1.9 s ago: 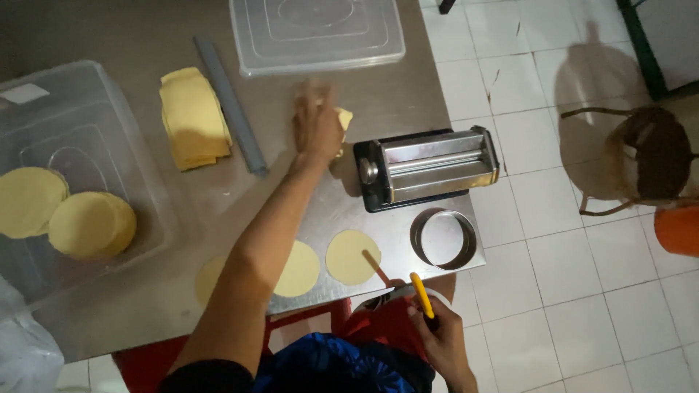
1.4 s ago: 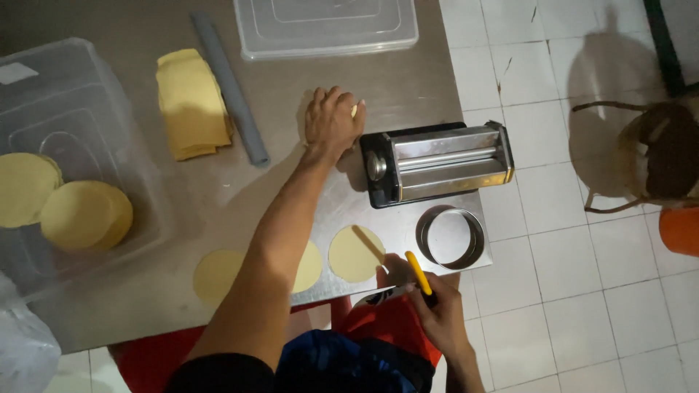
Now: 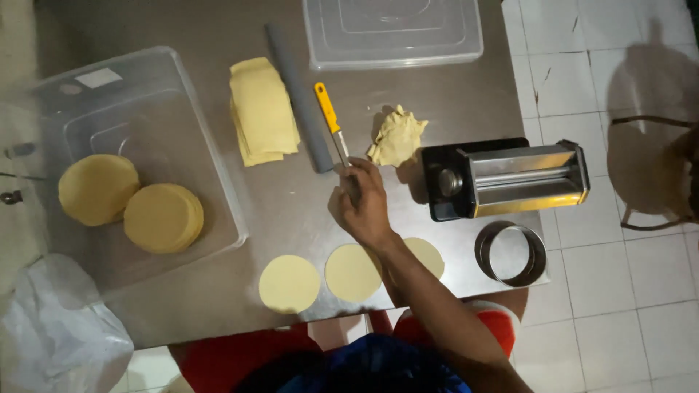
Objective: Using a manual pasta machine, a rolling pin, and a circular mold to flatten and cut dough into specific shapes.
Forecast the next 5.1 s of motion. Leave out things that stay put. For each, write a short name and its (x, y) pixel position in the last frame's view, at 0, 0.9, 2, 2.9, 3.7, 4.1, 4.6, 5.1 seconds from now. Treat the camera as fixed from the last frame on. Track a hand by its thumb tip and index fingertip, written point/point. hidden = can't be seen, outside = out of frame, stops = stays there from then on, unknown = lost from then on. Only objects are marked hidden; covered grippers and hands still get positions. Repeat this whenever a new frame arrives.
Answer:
yellow-handled knife: (335, 131) (332, 148) (362, 205) (335, 367) (339, 353) (357, 342) (335, 221) (329, 219)
round dough disc: (289, 284) (289, 284) (289, 284) (289, 284) (289, 284) (282, 292) (271, 300) (266, 296)
right hand: (342, 190)/(343, 172) (299, 275)/(283, 267) (408, 219)/(406, 215) (361, 376)/(354, 359) (357, 358)/(350, 336) (374, 352)/(370, 324) (350, 227)/(340, 204) (269, 292)/(255, 293)

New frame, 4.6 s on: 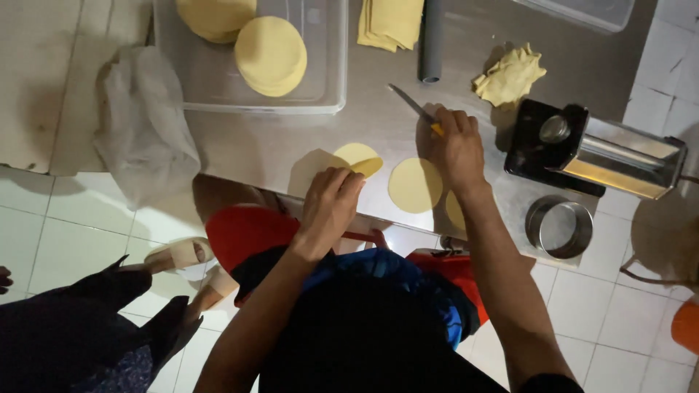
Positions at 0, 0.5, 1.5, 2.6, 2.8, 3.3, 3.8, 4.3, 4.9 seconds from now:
round dough disc: (357, 163) (358, 156) (317, 154) (271, 51) (271, 53) (270, 54) (267, 42) (264, 42) (269, 53)
left hand: (364, 182)/(362, 180) (351, 158)/(353, 155) (291, 142)/(317, 86) (259, 61)/(248, 25) (258, 62)/(248, 27) (255, 60)/(245, 29) (248, 48)/(236, 14) (246, 49)/(235, 16) (253, 63)/(239, 32)
right hand: (431, 139)/(435, 112) (347, 162)/(336, 155) (353, 154)/(335, 132) (287, 41)/(278, 25) (291, 42)/(281, 28) (293, 43)/(282, 29) (285, 28)/(278, 12) (281, 23)/(275, 9) (293, 41)/(284, 25)

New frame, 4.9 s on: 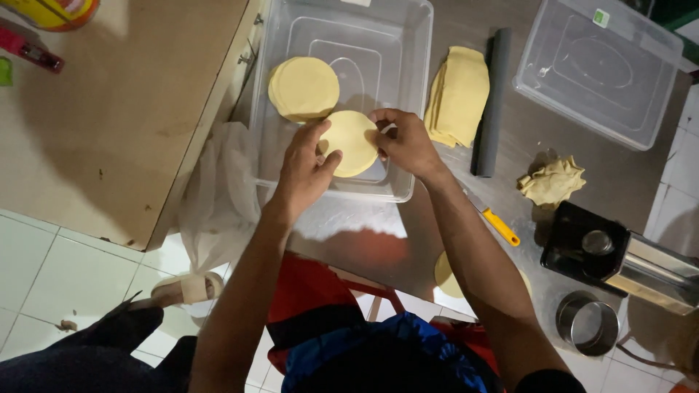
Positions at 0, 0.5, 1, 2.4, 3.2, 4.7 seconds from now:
yellow-handled knife: (486, 213) (486, 213) (486, 213) (467, 302) (467, 323) (488, 232)
round dough disc: (447, 275) (447, 275) (447, 275) (447, 275) (447, 275) (470, 271)
left hand: (339, 155)/(328, 125) (350, 170)/(345, 129) (410, 187)/(389, 144) (412, 280)/(419, 276) (431, 283)/(448, 273) (463, 291)/(457, 293)
right hand: (374, 136)/(367, 121) (368, 149)/(362, 113) (448, 245)/(454, 207) (496, 328)/(492, 316) (485, 348)/(481, 336) (502, 256)/(508, 244)

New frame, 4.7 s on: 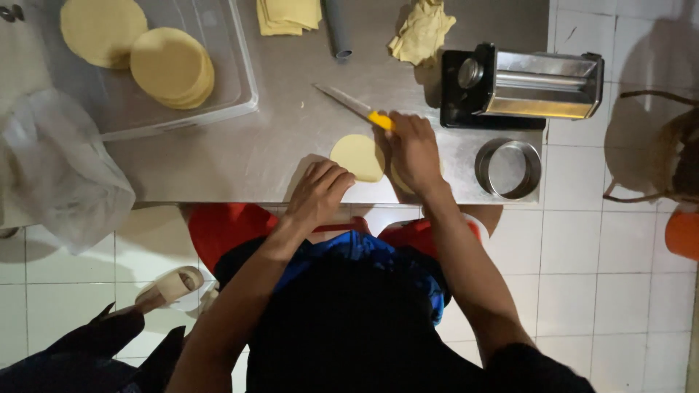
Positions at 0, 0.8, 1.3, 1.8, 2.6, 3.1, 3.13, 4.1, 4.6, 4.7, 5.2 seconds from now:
yellow-handled knife: (366, 112) (356, 103) (356, 103) (356, 103) (356, 103) (356, 103) (356, 103) (356, 103) (362, 113) (399, 148) (439, 219)
round dough disc: (358, 158) (353, 159) (256, 127) (117, 19) (114, 25) stops
left hand: (354, 180)/(351, 184) (357, 178)/(364, 175) (229, 133)/(233, 120) (82, 27)/(72, 11) (95, 48)/(69, 17) (101, 42)/(63, 8) (113, 39)/(68, 3) (351, 157)/(349, 133) (374, 193)/(377, 183) (373, 193)/(376, 187) (384, 186)/(391, 175)
right hand: (388, 133)/(390, 117) (395, 141)/(363, 141) (268, 90)/(236, 83) (120, 3)/outside (115, 1)/outside outside outside (428, 160)/(432, 153) (387, 129)/(385, 122) (408, 167)/(411, 156) (440, 230)/(443, 221)

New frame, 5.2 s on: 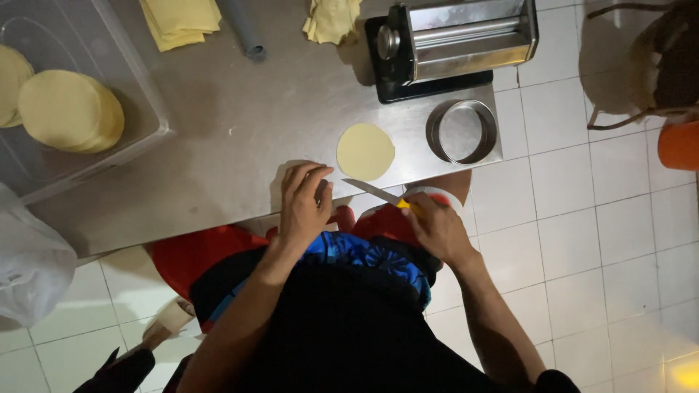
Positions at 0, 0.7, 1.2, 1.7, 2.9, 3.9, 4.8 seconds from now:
yellow-handled knife: (398, 201) (405, 184) (321, 104) (305, 85) stops
round dough disc: (365, 152) (365, 152) (363, 156) (357, 148) (291, 157) outside outside
left hand: (329, 182)/(333, 169) (357, 184)/(359, 178) (360, 176)/(356, 178) (358, 172)/(355, 176) (260, 139)/(287, 129) outside outside
right hand: (402, 212)/(405, 201) (410, 196)/(412, 192) (343, 118)/(339, 100) (361, 131)/(353, 112) (321, 162)/(319, 135) outside (2, 63)/outside

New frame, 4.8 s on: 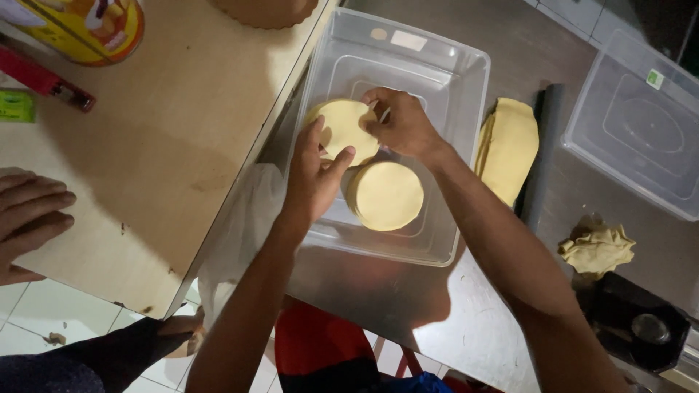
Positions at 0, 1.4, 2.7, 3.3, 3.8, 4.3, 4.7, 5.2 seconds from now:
grey rolling pin: (540, 151) (540, 151) (541, 162) (564, 177) (552, 225) (539, 233) (494, 322) (471, 342)
rectangular dough sheet: (510, 148) (511, 152) (476, 304) (482, 302) (503, 307) (501, 311) (516, 322) (516, 322)
left hand: (352, 151)/(319, 120) (412, 294)/(413, 284) (479, 306)/(466, 284) (480, 308)/(462, 269) (497, 303)/(486, 266) (479, 318)/(482, 279) (475, 325)/(475, 298) (484, 336)/(485, 299)
right hand: (365, 127)/(363, 103) (502, 199)/(507, 180) (538, 233)/(544, 227) (540, 247)/(564, 235) (557, 295)/(578, 287) (557, 313)/(575, 293) (530, 390)/(538, 365) (492, 379)/(517, 337)

